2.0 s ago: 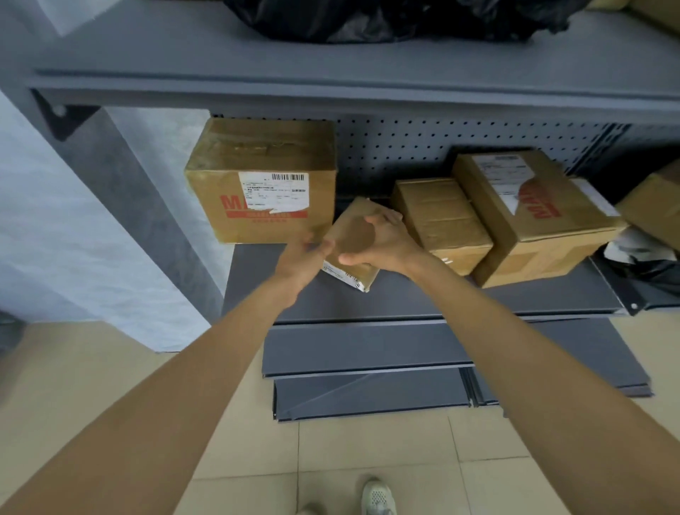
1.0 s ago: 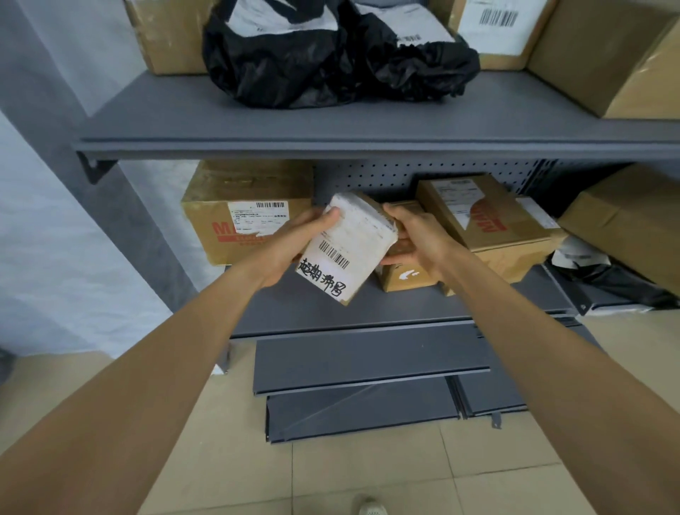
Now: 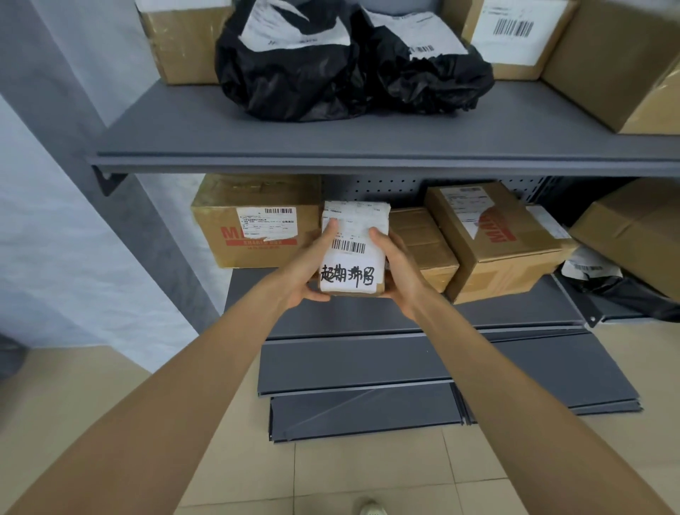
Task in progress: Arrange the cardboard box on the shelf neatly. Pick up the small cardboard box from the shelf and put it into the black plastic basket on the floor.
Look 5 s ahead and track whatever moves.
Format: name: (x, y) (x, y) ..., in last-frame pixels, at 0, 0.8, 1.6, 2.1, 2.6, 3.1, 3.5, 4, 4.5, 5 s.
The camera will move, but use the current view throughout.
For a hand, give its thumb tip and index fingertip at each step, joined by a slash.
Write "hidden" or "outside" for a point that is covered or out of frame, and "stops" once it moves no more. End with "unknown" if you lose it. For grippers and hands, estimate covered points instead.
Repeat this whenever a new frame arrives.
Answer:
small narrow cardboard box with white handwritten label: (354, 248) (426, 251) hidden hidden hidden hidden hidden hidden hidden hidden
left hand: (336, 218)/(341, 235) (361, 254)/(362, 225) outside unknown
right hand: (368, 233)/(371, 228) (454, 230)/(441, 235) unknown

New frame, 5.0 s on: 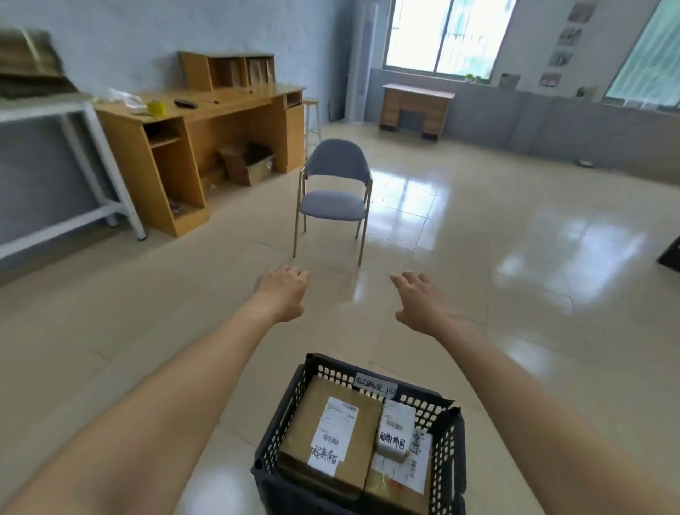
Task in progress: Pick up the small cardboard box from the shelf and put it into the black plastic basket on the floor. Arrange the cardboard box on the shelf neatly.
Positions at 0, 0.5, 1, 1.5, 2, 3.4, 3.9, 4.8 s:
left hand: (302, 298)/(304, 274) outside unknown
right hand: (398, 309)/(395, 274) (165, 296)/(134, 252) unknown

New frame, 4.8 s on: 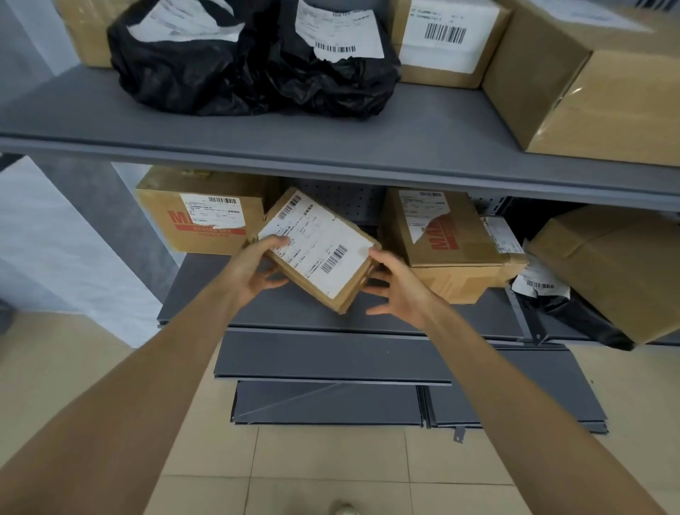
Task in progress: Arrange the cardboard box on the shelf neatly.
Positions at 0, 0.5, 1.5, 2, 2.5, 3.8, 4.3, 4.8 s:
small cardboard box with torn white sticker mark: (317, 250) (319, 250) (304, 231) stops
medium cardboard box with red lettering on top: (441, 244) (441, 244) (441, 244) (431, 248) (420, 243) (384, 242) (378, 241) (378, 241)
small squarish cardboard box with handwritten label: (505, 246) (505, 246) (505, 246) (505, 246) (505, 246) (492, 243) (480, 249) (476, 236)
left hand: (290, 244)/(281, 238) (307, 241)/(289, 236) (289, 214)/(279, 237) (421, 230)/(398, 243) (412, 250)/(389, 245) (379, 222)/(361, 209) (492, 248)/(465, 235) (513, 247)/(468, 235)
right hand: (364, 253)/(371, 255) (340, 250)/(343, 259) (348, 210)/(347, 212) (479, 249)/(486, 253) (468, 251)/(478, 251) (480, 250)/(483, 249) (517, 250)/(522, 249) (513, 245)/(511, 245)

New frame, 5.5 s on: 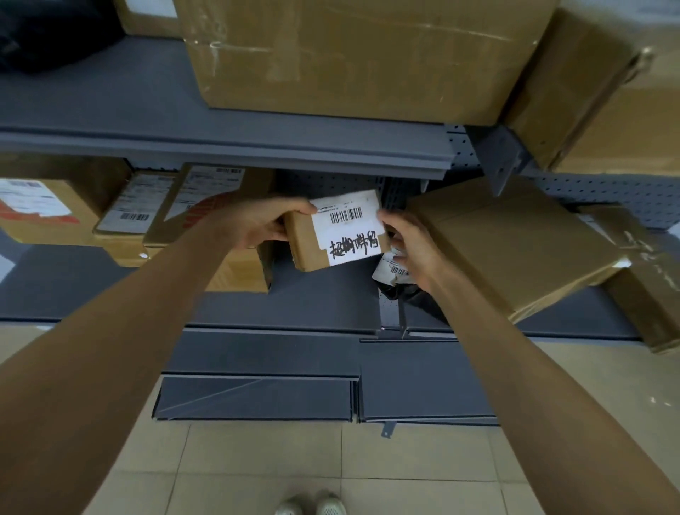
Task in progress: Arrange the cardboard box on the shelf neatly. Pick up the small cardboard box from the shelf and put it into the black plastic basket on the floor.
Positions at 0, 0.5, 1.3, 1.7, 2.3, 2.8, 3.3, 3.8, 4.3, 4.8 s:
small squarish cardboard box with handwritten label: (337, 230) (342, 232) (408, 244) (592, 402) hidden hidden hidden hidden hidden hidden
left hand: (314, 214)/(309, 210) (311, 218)/(311, 218) (322, 236)/(318, 208) (469, 335)/(474, 301) unknown
right hand: (377, 211)/(380, 217) (371, 224)/(364, 226) (446, 239)/(434, 243) outside/(656, 438) unknown

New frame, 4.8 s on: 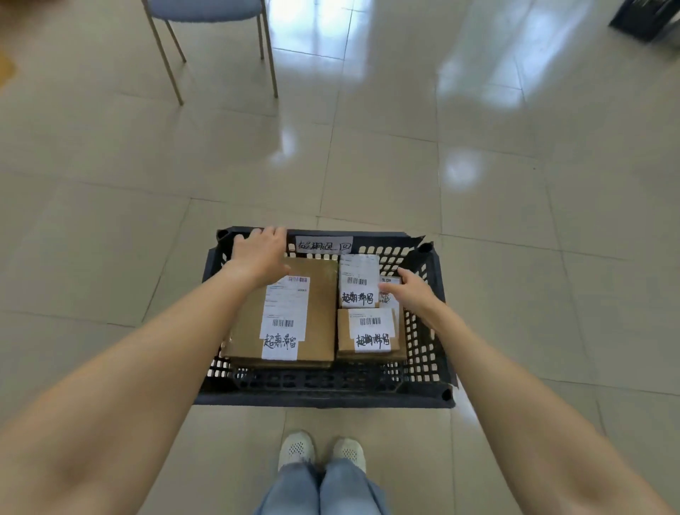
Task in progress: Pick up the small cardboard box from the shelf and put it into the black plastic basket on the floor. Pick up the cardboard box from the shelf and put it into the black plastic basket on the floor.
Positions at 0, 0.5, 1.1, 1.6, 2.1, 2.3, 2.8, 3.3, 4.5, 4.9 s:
left hand: (289, 264)/(281, 231) outside unknown
right hand: (375, 286)/(393, 269) (208, 94)/outside unknown

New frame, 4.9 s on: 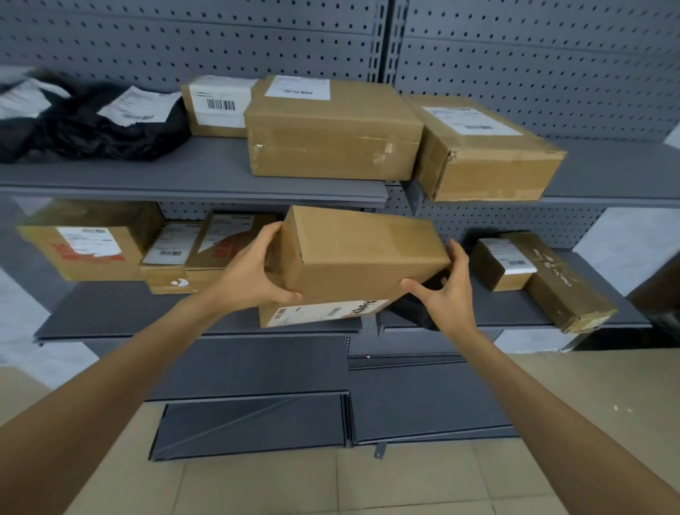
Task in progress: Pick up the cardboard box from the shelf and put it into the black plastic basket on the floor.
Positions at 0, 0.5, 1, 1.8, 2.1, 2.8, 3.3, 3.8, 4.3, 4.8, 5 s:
large flat cardboard box with handwritten label: (353, 265) (339, 280) (329, 285) (431, 159) (419, 170) (527, 162) outside hidden hidden hidden hidden
left hand: (303, 298)/(290, 224) (278, 308)/(282, 225) (308, 276)/(340, 198) (354, 154)/(325, 113) (334, 151)/(328, 141) (453, 121)/(441, 107) outside unknown
right hand: (401, 279)/(448, 239) (392, 321)/(429, 266) (384, 315)/(397, 235) (519, 200)/(517, 153) (535, 161)/(526, 133) (667, 183)/(654, 159) outside unknown

